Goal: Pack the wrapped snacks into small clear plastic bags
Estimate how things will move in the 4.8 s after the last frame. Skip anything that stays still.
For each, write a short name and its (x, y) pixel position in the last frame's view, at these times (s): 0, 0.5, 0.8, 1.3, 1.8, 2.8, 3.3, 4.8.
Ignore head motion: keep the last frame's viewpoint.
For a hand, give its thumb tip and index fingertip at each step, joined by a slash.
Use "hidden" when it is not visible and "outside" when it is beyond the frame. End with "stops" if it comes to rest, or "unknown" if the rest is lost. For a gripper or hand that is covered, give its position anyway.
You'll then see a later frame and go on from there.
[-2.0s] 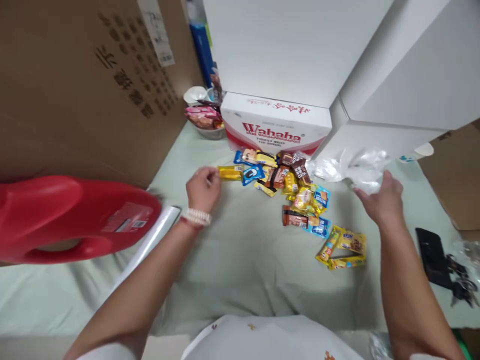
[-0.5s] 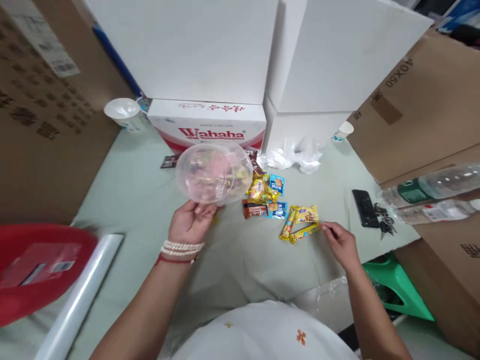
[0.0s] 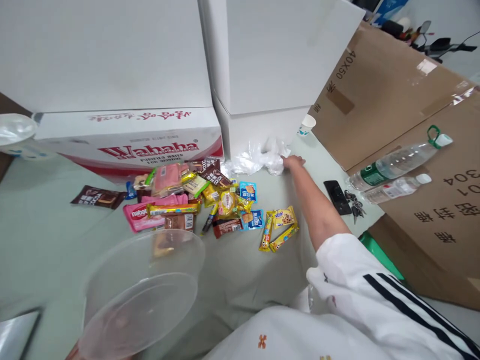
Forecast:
clear plastic bowl: (188, 228) (214, 254) (230, 269) (227, 275) (283, 219) (304, 157) stops
white folded plastic packet: hidden (314, 165) (286, 226) (214, 271) (279, 214) (305, 159) stops
white paper bowl: (17, 136) (17, 136) (17, 136) (17, 136) (17, 136) (7, 138) (32, 176) (214, 261)

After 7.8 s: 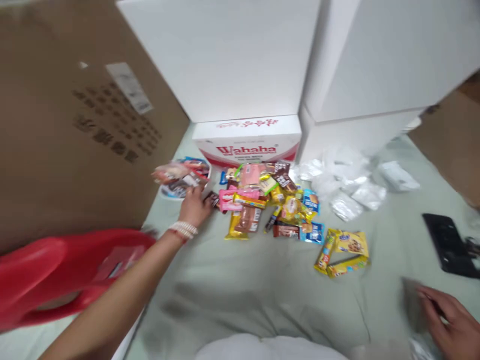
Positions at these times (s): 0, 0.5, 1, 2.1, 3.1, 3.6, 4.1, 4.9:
white tray of snack packets: (184, 178) (189, 207) stops
small clear plastic bag: hidden hidden hidden (302, 260) (284, 289) (312, 287) (296, 288) (270, 310)
left hand: (210, 199)/(208, 188) (224, 279)/(226, 268) (237, 301)/(246, 293) (267, 278)/(265, 272) (241, 292)/(248, 296) (301, 301)/(297, 288) (292, 326)/(286, 298) (262, 300)/(266, 299)
right hand: (430, 299)/(426, 292) (365, 218)/(362, 214) (383, 214)/(380, 214) (312, 274)/(318, 268) (318, 294)/(318, 287) (335, 300)/(333, 296) (307, 294)/(304, 284) (274, 296)/(275, 281)

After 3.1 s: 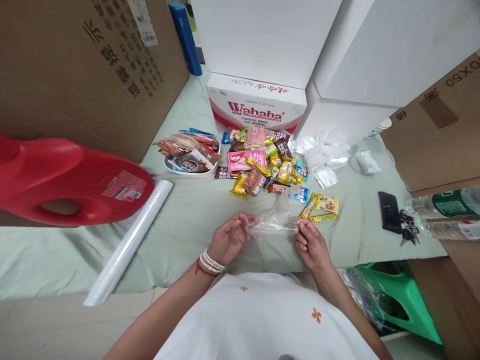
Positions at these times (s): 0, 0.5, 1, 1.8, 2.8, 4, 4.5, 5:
small clear plastic bag: (275, 220) (296, 221) (287, 219) (261, 233) (268, 235) (254, 226) (258, 224) (263, 237)
left hand: (242, 217)/(245, 224) (288, 226)/(284, 222) (281, 238)/(276, 226) (260, 222)/(259, 227) (245, 215)/(241, 219) (229, 207)/(243, 226) (235, 226)/(244, 222) (243, 227)/(244, 210)
right hand: (301, 223)/(299, 224) (312, 227)/(309, 229) (293, 221)/(289, 221) (269, 219)/(267, 216) (293, 219)/(295, 220) (271, 212)/(272, 207) (273, 223)/(278, 232) (271, 217)/(271, 215)

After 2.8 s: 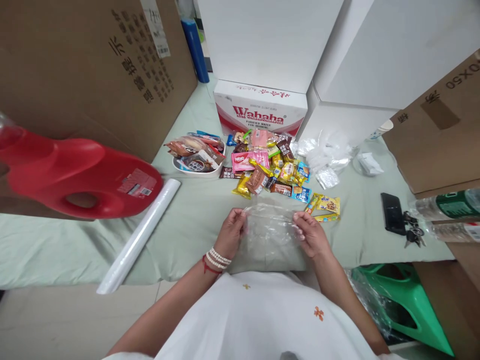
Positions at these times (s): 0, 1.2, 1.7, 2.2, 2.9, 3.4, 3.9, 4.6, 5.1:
small clear plastic bag: (270, 230) (256, 223) (260, 221) (266, 235) (265, 237) (267, 242) (267, 242) (267, 221) (263, 215)
reddish-brown snack packet: (257, 181) (257, 181) (257, 181) (257, 181) (257, 181) (253, 185) (263, 227) (269, 225) (269, 225)
left hand: (248, 212)/(244, 216) (233, 205)/(246, 223) (239, 223)/(247, 220) (246, 225)/(248, 208) (244, 230)/(250, 214) (245, 235)/(248, 217) (242, 235)/(244, 215) (237, 222)/(235, 227) (240, 237)/(252, 235)
right hand: (294, 216)/(297, 218) (274, 211)/(274, 206) (275, 221)/(280, 230) (273, 216)/(273, 214) (293, 250)/(286, 238) (252, 185)/(249, 188) (265, 220)/(259, 221) (297, 225)/(294, 230) (283, 201)/(279, 201)

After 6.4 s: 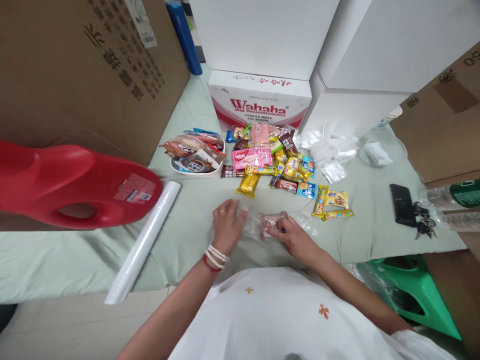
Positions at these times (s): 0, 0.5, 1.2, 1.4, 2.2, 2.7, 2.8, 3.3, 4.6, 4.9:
small clear plastic bag: (269, 225) (284, 216) (270, 214) (265, 223) (307, 204) (374, 152) (372, 153) hidden (380, 152) (380, 152)
reddish-brown snack packet: (271, 225) (269, 224) (266, 223) (265, 223) (308, 204) (375, 152) (372, 153) hidden (380, 152) (380, 152)
left hand: (244, 211)/(241, 206) (277, 225)/(284, 224) (275, 230)/(282, 225) (248, 225)/(257, 215) (282, 215)/(278, 211) (237, 223)/(232, 227) (239, 222)/(234, 226) (225, 225)/(223, 228) (270, 212)/(269, 216) (278, 218)/(275, 219)
right hand: (279, 234)/(264, 231) (287, 235)/(274, 232) (276, 211)/(276, 216) (266, 216)/(266, 218) (326, 202)/(319, 201) (375, 144)/(373, 147) (374, 146)/(371, 147) (368, 123)/(368, 124) (285, 216)/(282, 204) (280, 224)/(282, 214)

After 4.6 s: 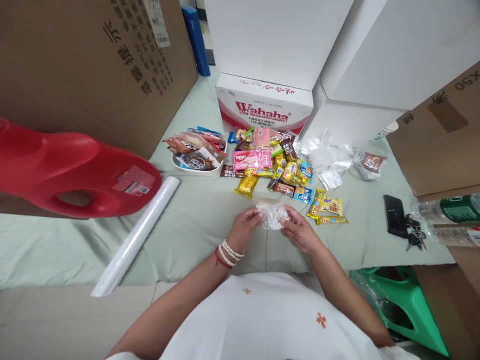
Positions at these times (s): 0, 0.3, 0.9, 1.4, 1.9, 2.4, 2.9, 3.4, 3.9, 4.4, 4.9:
small clear plastic bag: (272, 215) (273, 210) (269, 215) (276, 214) (291, 209) (290, 209) (289, 202) (262, 230) (265, 230) (265, 229) (278, 235)
left hand: (266, 214)/(265, 218) (274, 220)/(271, 221) (245, 213)/(241, 213) (274, 231)/(266, 194) (273, 214)/(278, 196) (277, 232)/(269, 203) (279, 209)/(279, 210) (227, 217)/(223, 223) (241, 222)/(235, 225) (232, 228)/(237, 218) (245, 234)/(249, 214)
right hand: (281, 219)/(278, 207) (276, 226)/(278, 217) (294, 217)/(293, 216) (290, 222)/(287, 227) (311, 220)/(312, 225) (314, 209)/(315, 210) (312, 204)/(313, 205) (303, 201)/(303, 207) (292, 211)/(291, 211) (291, 211)/(290, 213) (308, 216)/(307, 218)

